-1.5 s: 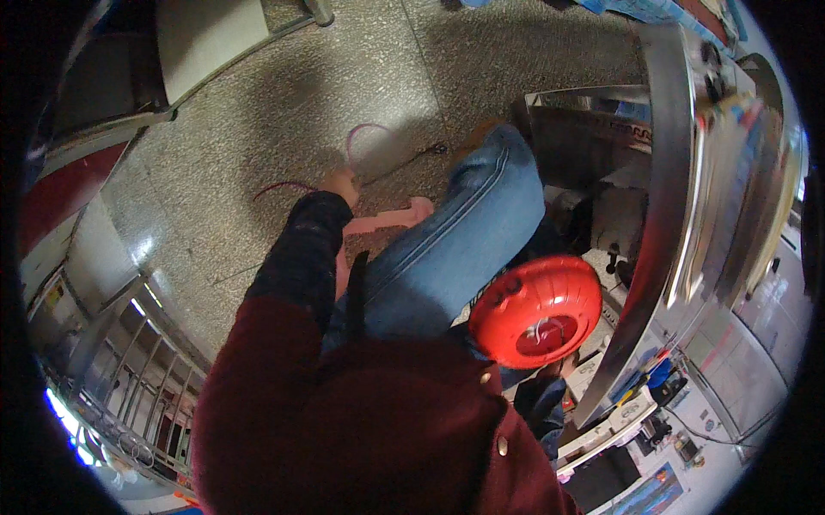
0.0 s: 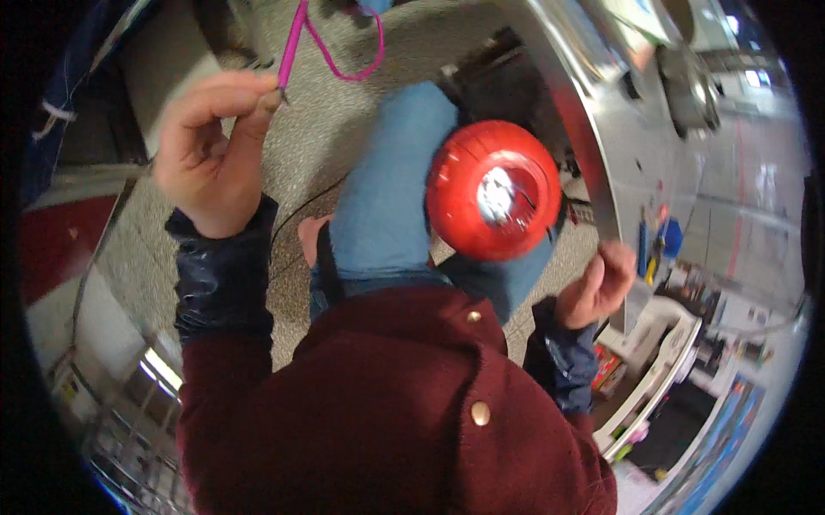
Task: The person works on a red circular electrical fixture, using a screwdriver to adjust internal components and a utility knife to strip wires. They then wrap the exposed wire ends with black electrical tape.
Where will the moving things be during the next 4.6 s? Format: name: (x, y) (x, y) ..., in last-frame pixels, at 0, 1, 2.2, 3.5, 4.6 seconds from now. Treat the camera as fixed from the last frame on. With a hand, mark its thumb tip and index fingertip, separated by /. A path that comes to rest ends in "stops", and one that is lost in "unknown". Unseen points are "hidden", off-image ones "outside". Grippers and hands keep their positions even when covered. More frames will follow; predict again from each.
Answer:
magenta power cord: (300, 18) (565, 314) (518, 318) (518, 349) (521, 343)
left hand: (266, 100)/(260, 93) (560, 302)/(564, 293) (541, 237)/(555, 244) (522, 238)/(515, 233) (535, 236)/(540, 238)
right hand: (591, 259)/(606, 248) (550, 308)/(553, 297) (537, 253)/(524, 260) (529, 255)/(529, 250) (529, 250)/(527, 248)

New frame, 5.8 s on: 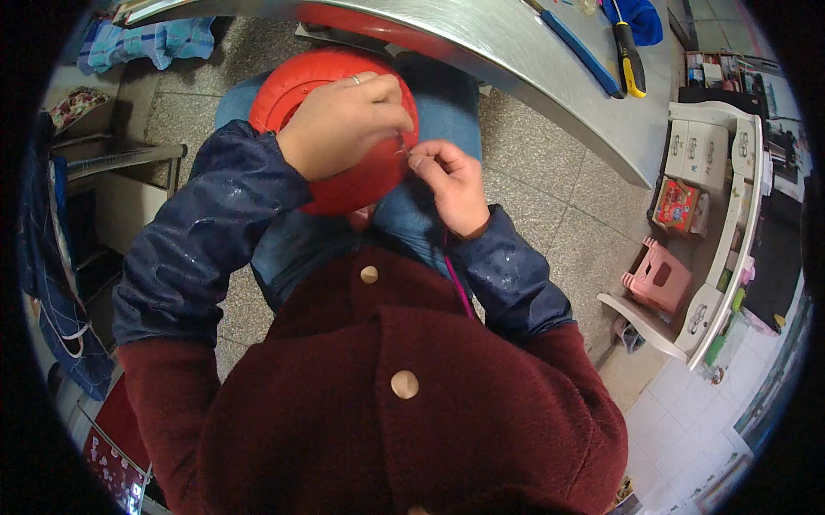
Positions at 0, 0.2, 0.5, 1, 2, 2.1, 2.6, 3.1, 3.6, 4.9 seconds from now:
magenta power cord: (450, 265) (449, 265) (449, 265) (448, 268) (447, 267) (444, 265) (439, 264) (446, 268) (442, 260) (428, 255)
left hand: (391, 131)/(395, 129) (391, 148)/(395, 143) (405, 143)/(398, 134) (391, 143)/(406, 138) (401, 138)/(406, 136) (399, 146)/(406, 145) (396, 150)/(398, 144) (409, 145)/(414, 138) (400, 148)/(408, 145) (398, 146)/(408, 128)

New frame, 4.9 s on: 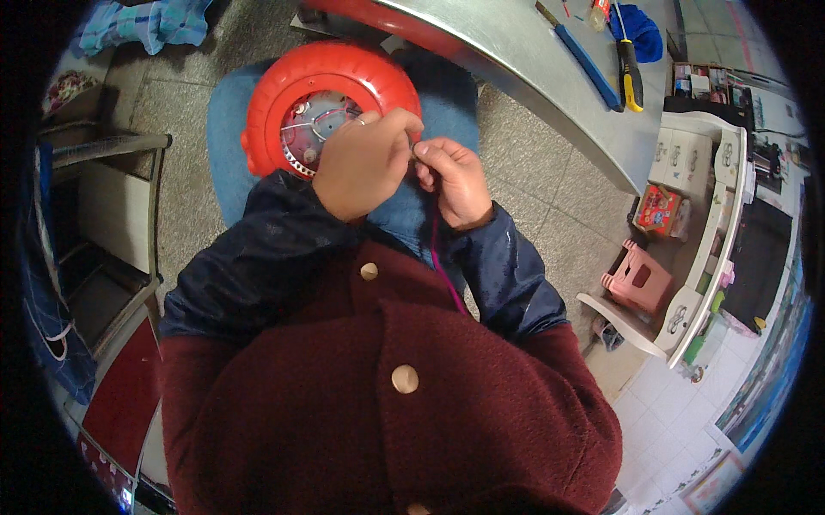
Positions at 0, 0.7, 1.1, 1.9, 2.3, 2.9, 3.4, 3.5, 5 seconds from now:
magenta power cord: (434, 255) (431, 240) (428, 238) (436, 248) (444, 258) stops
roll of black electrical tape: hidden hidden outside outside (398, 135) (428, 203) (422, 208) (421, 208) (405, 200)
left hand: (402, 144)/(414, 127) (395, 145)/(410, 137) outside (413, 11)/outside (372, 188)/(378, 157) (384, 204)/(402, 203) (399, 225)/(406, 192) (399, 226)/(407, 192) (403, 203)/(422, 165)
right hand: (418, 145)/(412, 151) (408, 151)/(403, 152) (401, 147)/(397, 157) (393, 178)/(401, 175) (407, 171)/(422, 149) (442, 219)/(437, 193) (425, 228)/(424, 209) (425, 228)/(425, 208) (437, 219)/(420, 206)

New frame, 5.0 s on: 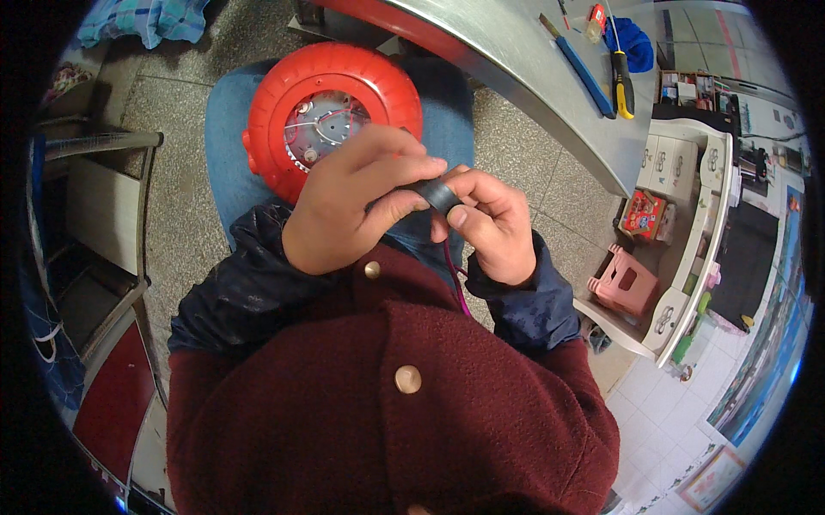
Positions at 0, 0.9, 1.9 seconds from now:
roll of black electrical tape: (425, 194) (423, 175) (458, 159)
left hand: (412, 201)/(435, 164) (391, 179)/(426, 148) (423, 190)/(423, 183)
right hand: (446, 217)/(429, 204) (442, 213)/(450, 164) (411, 212)/(436, 186)

